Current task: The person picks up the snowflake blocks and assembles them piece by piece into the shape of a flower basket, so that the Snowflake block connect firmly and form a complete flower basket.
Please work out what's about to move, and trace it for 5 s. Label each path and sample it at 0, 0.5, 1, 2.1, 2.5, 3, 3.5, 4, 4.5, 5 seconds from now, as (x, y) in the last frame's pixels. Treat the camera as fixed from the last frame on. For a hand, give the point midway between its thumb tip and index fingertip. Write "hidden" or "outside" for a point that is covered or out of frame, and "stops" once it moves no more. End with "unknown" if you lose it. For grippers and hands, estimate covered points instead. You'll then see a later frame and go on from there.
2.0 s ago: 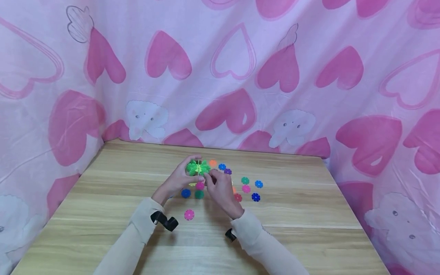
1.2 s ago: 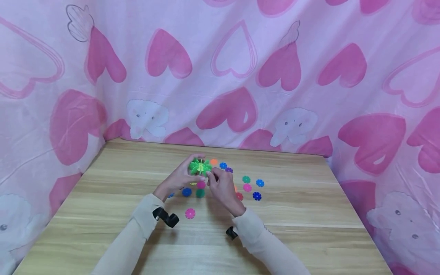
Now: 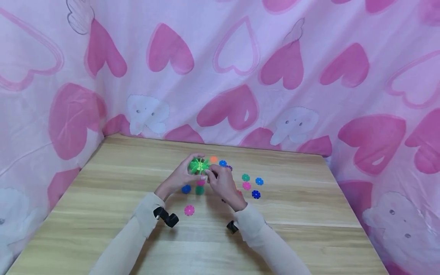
green snowflake block assembly: (199, 166) (199, 169) (198, 167) (186, 162) (186, 162) (189, 162) (192, 162) (193, 163) (195, 165) (193, 160)
pink snowflake block: (201, 182) (201, 182) (201, 182) (201, 182) (201, 182) (201, 183) (204, 176) (203, 176) (202, 176) (198, 171)
left hand: (206, 166) (201, 163) (206, 168) (191, 161) (192, 162) (193, 162) (198, 163) (199, 164) (200, 165) (196, 160)
right hand: (206, 175) (209, 175) (207, 171) (201, 181) (198, 182) (202, 182) (208, 178) (206, 178) (204, 176) (201, 171)

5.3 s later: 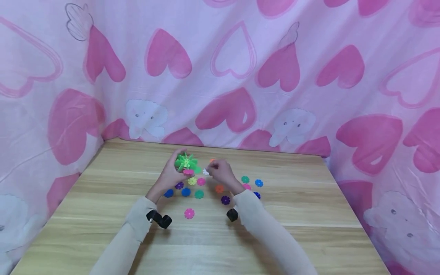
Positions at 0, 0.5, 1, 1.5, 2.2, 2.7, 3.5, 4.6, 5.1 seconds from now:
green snowflake block assembly: (186, 163) (186, 165) (189, 166) (192, 166) (193, 166) (192, 163) (185, 162) (191, 167) (195, 169)
pink snowflake block: (188, 173) (187, 174) (189, 176) (191, 177) (192, 176) (192, 173) (178, 170) (181, 173) (184, 175)
pink snowflake block: (201, 182) (199, 181) (205, 171) (202, 176) (201, 175) (200, 175) (189, 173) (190, 179) (195, 182)
pink snowflake block: (189, 213) (189, 213) (189, 213) (189, 213) (189, 213) (189, 213) (189, 213) (204, 178) (206, 178)
left hand: (190, 162) (191, 164) (193, 167) (197, 168) (198, 167) (196, 163) (186, 162) (195, 170) (200, 172)
right hand: (204, 173) (200, 184) (204, 173) (205, 179) (203, 177) (202, 175) (198, 185) (205, 181) (207, 179)

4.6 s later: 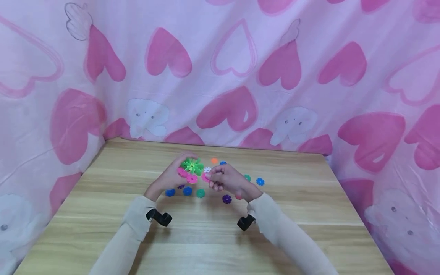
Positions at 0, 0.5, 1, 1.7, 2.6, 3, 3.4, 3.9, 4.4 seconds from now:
pink snowflake block: (182, 173) (186, 174) (185, 175) (189, 177) (192, 178) (188, 173) (184, 164) (179, 159) (179, 161)
pink snowflake block: (192, 179) (196, 181) (196, 181) (198, 183) (201, 183) (197, 181) (192, 172) (184, 169) (179, 172)
pink snowflake block: (206, 177) (208, 177) (207, 174) (209, 176) (208, 179) (205, 178) (203, 170) (196, 170) (190, 176)
left hand: (196, 170) (201, 172) (200, 171) (202, 172) (204, 171) (200, 168) (194, 159) (191, 156) (193, 166)
right hand: (207, 180) (208, 178) (208, 176) (209, 177) (208, 177) (205, 175) (206, 170) (198, 170) (249, 174)

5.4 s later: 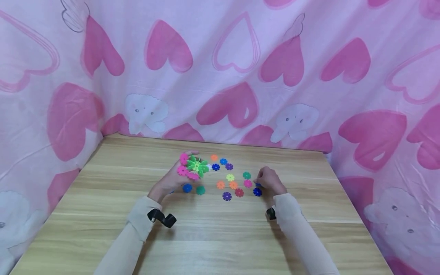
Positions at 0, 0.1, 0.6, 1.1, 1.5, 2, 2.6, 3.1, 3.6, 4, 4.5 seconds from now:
pink snowflake block: (184, 160) (185, 160) (187, 160) (187, 159) (186, 158) (188, 158) (190, 158) (191, 158) (192, 160) (191, 160) (196, 165)
pink snowflake block: (183, 171) (183, 171) (184, 172) (184, 170) (185, 170) (187, 171) (189, 171) (190, 171) (193, 174) (193, 173) (199, 177)
pink snowflake block: (193, 176) (193, 176) (195, 178) (194, 177) (195, 176) (198, 177) (200, 177) (200, 177) (203, 178) (203, 177) (209, 179)
light blue snowflake block: (258, 184) (258, 184) (233, 167) (213, 177) (211, 177) (211, 176) (210, 176) (210, 175) (212, 174) (211, 172) (215, 173)
right hand: (257, 181) (256, 181) (234, 169) (214, 180) (213, 180) (212, 178) (212, 177) (212, 176) (213, 173) stops

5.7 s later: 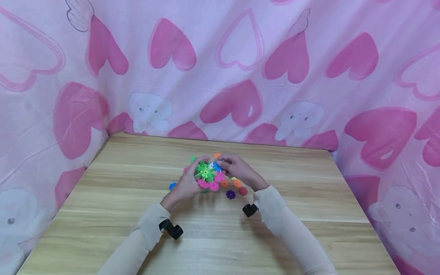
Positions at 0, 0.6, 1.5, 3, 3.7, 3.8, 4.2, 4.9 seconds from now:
green snowflake block assembly: (206, 172) (201, 165) (199, 165) (200, 166) (202, 166) (202, 166) (204, 165) (206, 170)
pink snowflake block: (203, 184) (200, 175) (198, 176) (199, 177) (201, 177) (201, 178) (201, 177) (197, 175)
pink snowflake block: (214, 186) (210, 175) (208, 176) (212, 174) (211, 175) (211, 175) (211, 176) (208, 182)
pink snowflake block: (219, 177) (214, 165) (213, 164) (214, 166) (215, 166) (215, 166) (216, 170) (217, 182)
light blue snowflake block: (217, 166) (211, 155) (209, 155) (210, 156) (212, 156) (212, 156) (214, 159) (219, 176)
left hand: (211, 172) (206, 165) (206, 166) (206, 167) (209, 167) (210, 167) (209, 167) (211, 173)
right hand: (217, 164) (209, 179) (208, 174) (212, 177) (211, 176) (211, 176) (210, 177) (215, 172)

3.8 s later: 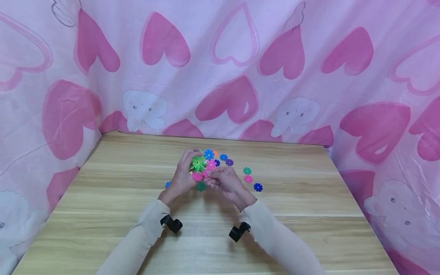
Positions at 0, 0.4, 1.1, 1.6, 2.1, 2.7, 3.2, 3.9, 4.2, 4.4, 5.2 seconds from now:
green snowflake block assembly: (198, 164) (200, 163) (202, 169) (206, 159) (201, 157) (196, 161) (199, 165) stops
pink snowflake block: (197, 176) (197, 176) (193, 174) (196, 159) (190, 152) (187, 152) (191, 154) (193, 153) stops
pink snowflake block: (207, 173) (207, 174) (204, 180) (198, 170) (192, 161) (185, 162) (187, 163) stops
pink snowflake block: (211, 164) (212, 168) (214, 180) (206, 174) (198, 167) (190, 170) stops
light blue snowflake block: (208, 154) (210, 157) (215, 174) (215, 168) (208, 167) (201, 171) (201, 176) stops
teal green snowflake block: (247, 171) (247, 171) (247, 171) (247, 171) (247, 171) (246, 171) (245, 171) (212, 175) (211, 175) (212, 176) (210, 173)
left hand: (206, 165) (205, 165) (207, 171) (202, 160) (203, 159) (198, 160) (203, 164) stops
right hand: (207, 174) (206, 175) (211, 170) (213, 164) (210, 162) (231, 157) (246, 170) (213, 175) (214, 176) (213, 176) (212, 173)

